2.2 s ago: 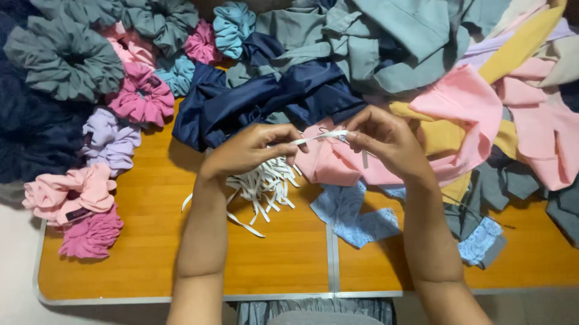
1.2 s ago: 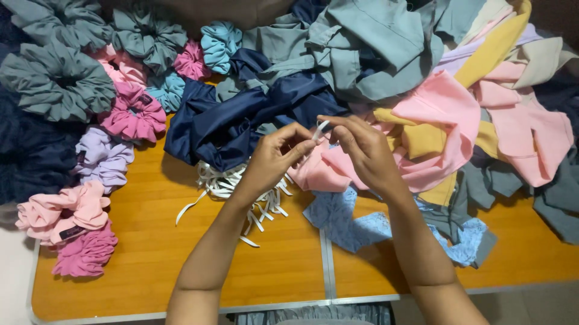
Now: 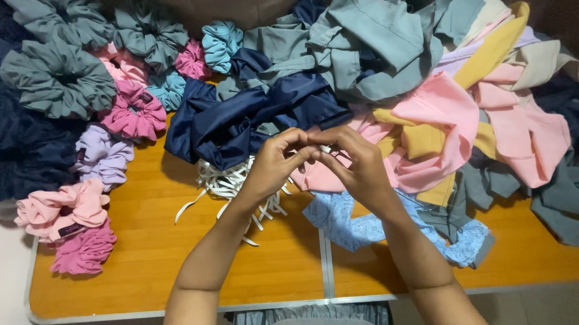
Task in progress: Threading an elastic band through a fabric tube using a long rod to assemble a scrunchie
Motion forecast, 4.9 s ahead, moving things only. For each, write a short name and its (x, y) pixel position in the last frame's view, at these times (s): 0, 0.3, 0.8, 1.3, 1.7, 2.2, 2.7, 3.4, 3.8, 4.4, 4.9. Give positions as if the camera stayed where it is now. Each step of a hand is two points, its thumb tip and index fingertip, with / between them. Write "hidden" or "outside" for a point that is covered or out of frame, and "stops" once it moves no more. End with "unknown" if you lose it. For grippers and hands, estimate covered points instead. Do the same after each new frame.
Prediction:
white elastic band: (318, 149) (327, 142) (323, 132) (289, 135) (279, 128) (313, 135) (311, 136) (308, 137) (304, 134) (316, 140) (315, 138)
long metal threading rod: (329, 152) (325, 153) (331, 145) (323, 148) (322, 151) (336, 160) (324, 165) (325, 150) (328, 153) (332, 157) (334, 161)
left hand: (313, 148)/(315, 149) (315, 149)/(314, 142) (328, 146)/(336, 139) (305, 140)/(302, 143) (303, 136)/(299, 141) (317, 141)/(310, 136) (321, 154)/(318, 146) (315, 142)/(312, 136) (310, 138)/(301, 131) (313, 143)/(300, 142) (306, 141)/(301, 149)
right hand: (314, 154)/(311, 138) (316, 143)/(312, 134) (331, 134)/(330, 122) (319, 138)/(318, 125) (315, 139)/(320, 128) (324, 142)/(320, 134) (319, 146)/(319, 139) (309, 150)/(310, 131) (311, 144)/(314, 141) (317, 139)/(315, 134) (320, 140)/(313, 138)

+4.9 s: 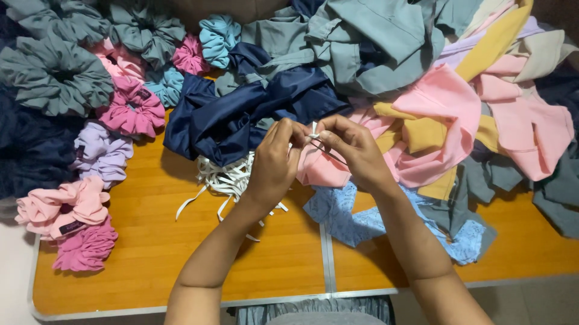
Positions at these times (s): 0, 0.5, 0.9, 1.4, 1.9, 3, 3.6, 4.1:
white elastic band: (313, 133) (313, 133) (314, 127) (310, 124) (304, 124) (315, 125) (315, 127) (312, 129)
long metal threading rod: (333, 155) (334, 157) hidden hidden hidden (317, 127) (319, 144) (324, 152)
left hand: (304, 135)/(299, 144) (311, 134)/(304, 135) (309, 130)/(307, 126) (307, 131)/(304, 127) (300, 132)/(300, 129) (303, 129)/(301, 127) (316, 139)/(314, 119) (312, 144)/(310, 137)
right hand: (319, 134)/(311, 133) (318, 134)/(313, 135) (317, 126)/(313, 127) (314, 126)/(311, 124) (308, 130)/(305, 126) (328, 122)/(343, 113) (323, 131)/(328, 122) (324, 135)/(328, 124)

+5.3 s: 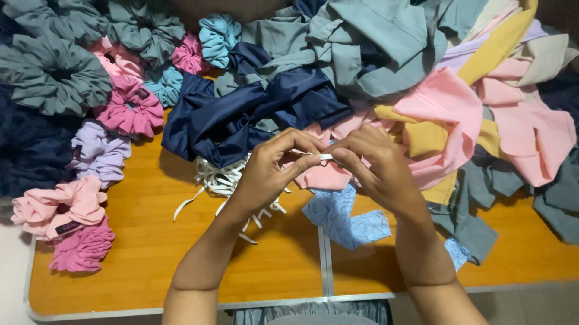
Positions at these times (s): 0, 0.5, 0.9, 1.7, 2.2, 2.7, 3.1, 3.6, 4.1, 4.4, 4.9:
white elastic band: (321, 157) (312, 154) (277, 142) (232, 131) (236, 131) (231, 131) (230, 135) (220, 134) (279, 112) (343, 117) (383, 142)
long metal threading rod: (326, 162) (314, 150) (273, 135) (242, 126) (242, 125) (237, 128) (233, 133) (224, 131) (279, 110) (342, 115) (383, 140)
navy satin fabric tube: (214, 116) (214, 116) (214, 116) (214, 116) (214, 116) (214, 116) (214, 116) (214, 116) (214, 116) (214, 116) (213, 86)
left hand: (321, 158)/(317, 157) (301, 148)/(297, 145) (212, 121)/(209, 118) (114, 116)/(108, 121) (109, 111)/(109, 115) (87, 110)/(87, 115) (84, 117)/(81, 121) (66, 120)/(64, 124) (149, 89)/(106, 48) (266, 134)/(266, 121) (192, 99)/(177, 83)
right hand: (332, 150)/(324, 156) (326, 163)/(331, 164) (338, 163)/(336, 165) (360, 143)/(348, 132) (354, 144)/(344, 129) (357, 145)/(357, 141) (362, 146)/(364, 146) (358, 141)/(361, 148) (401, 154)/(402, 158) (429, 177)/(426, 178) (466, 200)/(464, 205)

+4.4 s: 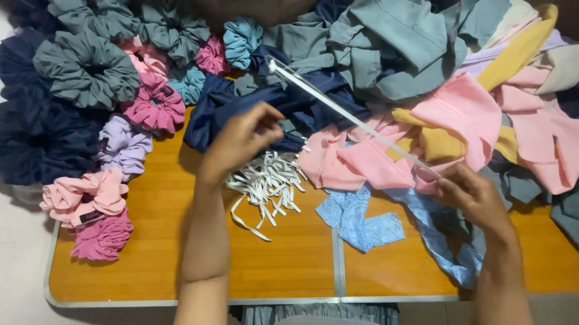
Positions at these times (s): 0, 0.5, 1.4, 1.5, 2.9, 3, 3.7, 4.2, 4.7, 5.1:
white elastic band: (355, 122) (393, 148) (397, 157) (405, 163) (415, 165) (415, 163) hidden hidden hidden hidden
long metal threading rod: (355, 120) (394, 146) (397, 156) (405, 161) (410, 163) (406, 161) hidden hidden hidden hidden
navy satin fabric tube: (222, 110) (241, 84) (209, 123) (207, 124) (213, 125) (214, 125) (228, 134) (299, 119) (285, 118) (282, 115)
left hand: (282, 135)/(282, 122) (215, 98)/(204, 82) (294, 138)/(293, 129) (294, 140)/(291, 129) (307, 153)/(308, 140) (312, 151)/(312, 139) (395, 160)/(389, 146) (297, 130)/(293, 97) (267, 144)/(258, 90) (277, 133)/(254, 91)
right hand: (440, 183)/(436, 184) (476, 208)/(474, 213) (485, 208)/(484, 216) (495, 212)/(495, 219) (524, 191)/(516, 190) (512, 184)/(509, 186) (403, 167)/(394, 147) (450, 173)/(439, 162) (488, 168)/(482, 158) (480, 165)/(476, 159)

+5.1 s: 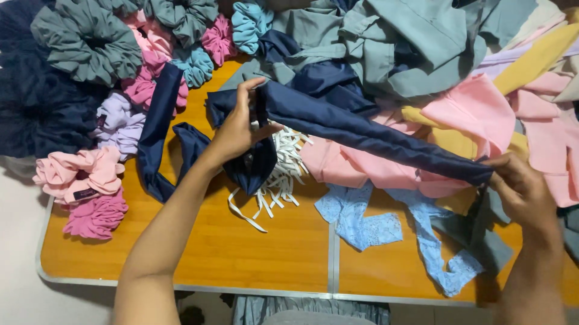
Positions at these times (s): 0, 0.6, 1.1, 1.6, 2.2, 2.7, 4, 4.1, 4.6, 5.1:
navy satin fabric tube: (289, 108) (273, 77) (304, 110) (244, 115) (271, 82) (241, 94) (241, 95) (242, 100) (289, 94) (260, 110)
left hand: (282, 126)/(262, 81) (177, 90)/(202, 95) (292, 113)/(289, 93) (401, 137)/(393, 133) (206, 124)/(214, 98) (180, 66)/(204, 22) (424, 126)/(431, 107) (423, 129)/(430, 110) (274, 88)/(271, 57) (402, 127)/(403, 114)
right hand: (488, 174)/(483, 167) (484, 142)/(480, 136) (482, 148)/(474, 138) (428, 152)/(418, 146) (475, 139)/(472, 138) (477, 144)/(470, 145) (421, 157)/(425, 115) (427, 160)/(416, 119) (450, 140)/(438, 128) (429, 159)/(410, 135)

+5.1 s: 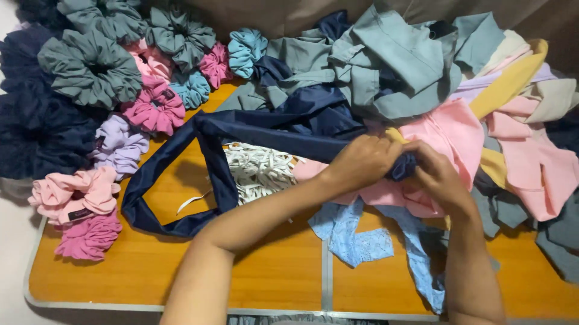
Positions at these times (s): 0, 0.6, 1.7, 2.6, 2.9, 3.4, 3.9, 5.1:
navy satin fabric tube: (258, 129) (324, 118) (312, 123) (329, 139) (279, 122) (324, 134) (295, 123) (347, 131)
left hand: (393, 146)/(394, 134) (312, 103)/(299, 74) (275, 102)/(264, 73) (315, 131)/(298, 128) (356, 150)/(345, 147) (293, 119)/(270, 95) (381, 145)/(367, 147) (351, 121)/(350, 78)
right hand: (420, 175)/(401, 153) (444, 157)/(432, 144) (436, 157)/(425, 144) (401, 179)/(381, 155) (392, 174)/(376, 153) (409, 174)/(393, 152) (401, 170)/(387, 150) (407, 167)/(392, 153)

